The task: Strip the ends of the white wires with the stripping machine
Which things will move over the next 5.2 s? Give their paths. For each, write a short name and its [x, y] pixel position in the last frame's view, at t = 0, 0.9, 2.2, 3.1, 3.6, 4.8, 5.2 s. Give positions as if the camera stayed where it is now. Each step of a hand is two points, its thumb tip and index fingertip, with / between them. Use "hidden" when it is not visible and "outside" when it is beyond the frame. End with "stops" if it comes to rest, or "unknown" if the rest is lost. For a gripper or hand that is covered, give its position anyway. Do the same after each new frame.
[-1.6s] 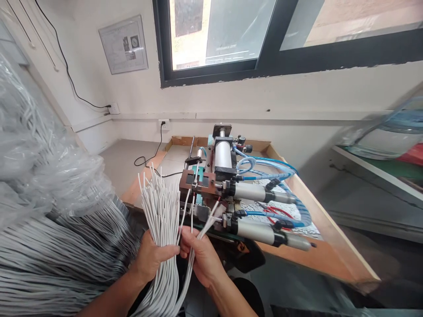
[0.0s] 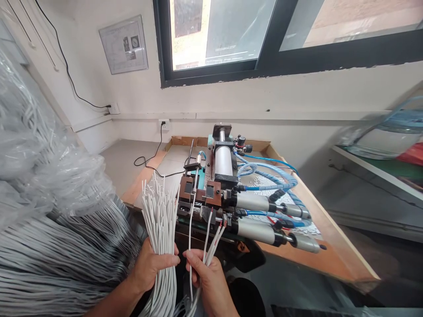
large bundle of white wires: [163, 240] [167, 234] [165, 229] [168, 231] [163, 221] [166, 232] [167, 231]
small bunch of stripped white wires: [208, 254] hidden [206, 247] [202, 242] [204, 237] [206, 252] [206, 250]
left hand: [178, 259]/[176, 251] [182, 246]/[180, 236] [179, 240]/[176, 233] [184, 244]/[183, 235] [175, 225]/[172, 221] [181, 243]/[179, 239] [182, 244]/[179, 238]
right hand: [188, 250]/[184, 261] [184, 238]/[177, 236] [188, 241]/[186, 253] [183, 236]/[182, 237] [189, 226]/[186, 227] [189, 240]/[186, 244] [189, 239]/[188, 248]

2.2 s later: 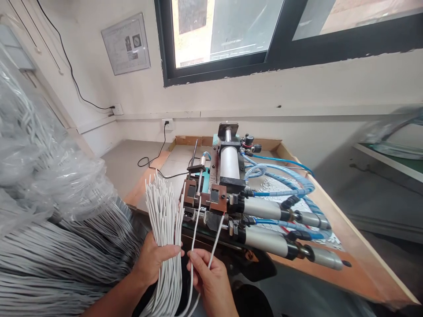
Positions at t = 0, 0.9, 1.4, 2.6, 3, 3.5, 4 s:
large bundle of white wires: [166, 236] [169, 239] [163, 227] [167, 238] [168, 238] [163, 238] [162, 236]
small bunch of stripped white wires: [209, 257] [205, 252] [207, 246] [209, 262] [210, 261] [209, 267] [212, 259]
left hand: [180, 248]/[177, 240] [185, 253]/[184, 243] [176, 232]/[173, 227] [183, 252]/[180, 247] [184, 253]/[181, 246] [178, 248]/[176, 243] [177, 248]/[175, 241]
right hand: [190, 249]/[188, 262] [185, 244]/[183, 245] [191, 233]/[188, 234] [191, 249]/[188, 251] [191, 248]/[190, 256] [190, 260]/[185, 261] [193, 250]/[189, 248]

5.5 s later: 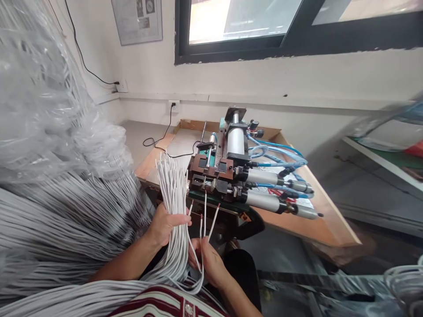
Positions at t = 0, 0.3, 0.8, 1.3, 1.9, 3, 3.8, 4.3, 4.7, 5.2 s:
large bundle of white wires: [177, 211] [178, 208] [184, 211] [191, 214] [184, 209] hidden [177, 201] [169, 198] [162, 192] [177, 191]
left hand: [191, 219]/[188, 212] [192, 218]/[188, 213] [197, 224]/[194, 220] [202, 233]/[199, 229] [197, 226]/[194, 221] unknown
right hand: [204, 234]/[195, 259] [200, 232]/[193, 254] [204, 214]/[207, 227] [208, 215]/[214, 228] [211, 210]/[209, 221] [216, 226]/[222, 239] [196, 229]/[193, 235] [195, 233]/[192, 238] [211, 230]/[206, 232] [210, 194]/[208, 197]

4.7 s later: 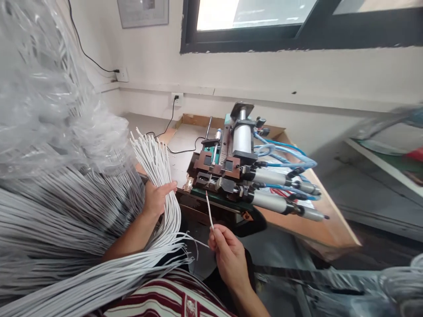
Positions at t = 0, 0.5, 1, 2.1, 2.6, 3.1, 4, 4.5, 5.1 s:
large bundle of white wires: [165, 189] [182, 190] [187, 187] [188, 191] [187, 187] [188, 181] [189, 181] [192, 177] [189, 183]
left hand: [177, 185]/[174, 184] [194, 191]/[191, 184] [200, 190]/[196, 185] [200, 194]/[197, 190] [200, 188]/[197, 184] [202, 184]/[199, 180] [202, 185]/[199, 181] [206, 179]/[201, 173] [202, 185]/[199, 179]
right hand: [215, 230]/[210, 232] [216, 193]/[213, 196] [216, 191]/[210, 193] [215, 191]/[211, 195] [212, 188]/[205, 192] [212, 193]/[207, 198] [210, 193]/[202, 197] [214, 185]/[209, 192] [209, 199]/[203, 204]

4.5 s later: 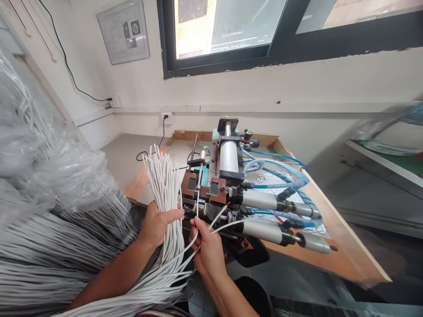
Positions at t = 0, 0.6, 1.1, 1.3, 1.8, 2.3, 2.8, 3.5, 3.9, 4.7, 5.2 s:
large bundle of white wires: [170, 210] [167, 217] [166, 221] [155, 216] [169, 227] [164, 224] [169, 231] [167, 225] [166, 224] [169, 224] [169, 222]
small bunch of stripped white wires: [208, 232] [205, 244] [199, 265] [200, 278] [189, 279] hidden hidden hidden [205, 235] [204, 232] [210, 229]
left hand: [184, 212]/[180, 204] [181, 218]/[179, 211] [179, 226]/[176, 222] [171, 218]/[169, 216] [184, 238]/[183, 231] [177, 226]/[176, 220] [183, 238]/[182, 232] [182, 235]/[180, 224] [181, 232]/[177, 223] [185, 236]/[182, 227] [184, 231]/[183, 220]
right hand: [196, 216]/[192, 223] [192, 233]/[187, 239] [186, 264]/[182, 276] [188, 276]/[185, 294] [182, 287]/[182, 310] [196, 261]/[202, 278] [191, 227]/[185, 227] [188, 222]/[181, 225] [194, 225]/[190, 229] [189, 220]/[184, 224] [196, 218]/[193, 224]

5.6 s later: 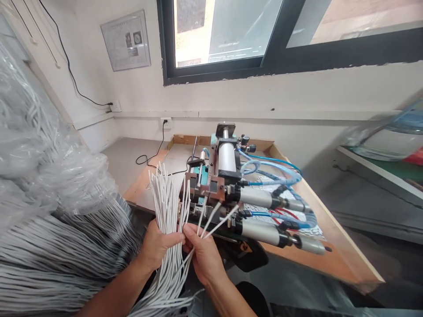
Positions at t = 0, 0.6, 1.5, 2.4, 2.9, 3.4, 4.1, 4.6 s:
large bundle of white wires: [169, 226] [167, 227] [169, 229] [168, 228] [167, 219] [169, 219] [167, 215] [169, 213]
small bunch of stripped white wires: [202, 234] [209, 246] [209, 239] [204, 246] [211, 239] [204, 235] [209, 235] [204, 243]
left hand: [186, 236]/[185, 228] [182, 234]/[179, 225] [184, 240]/[182, 231] [182, 234]/[178, 226] [180, 220]/[178, 217] [183, 224]/[181, 216] [182, 218]/[179, 213] [182, 217]/[180, 212]
right hand: [187, 225]/[183, 230] [191, 235]/[188, 242] [194, 228]/[192, 234] [184, 241]/[182, 243] [195, 227]/[193, 237] [186, 229]/[184, 229] [192, 227]/[190, 233] [185, 235]/[184, 233]

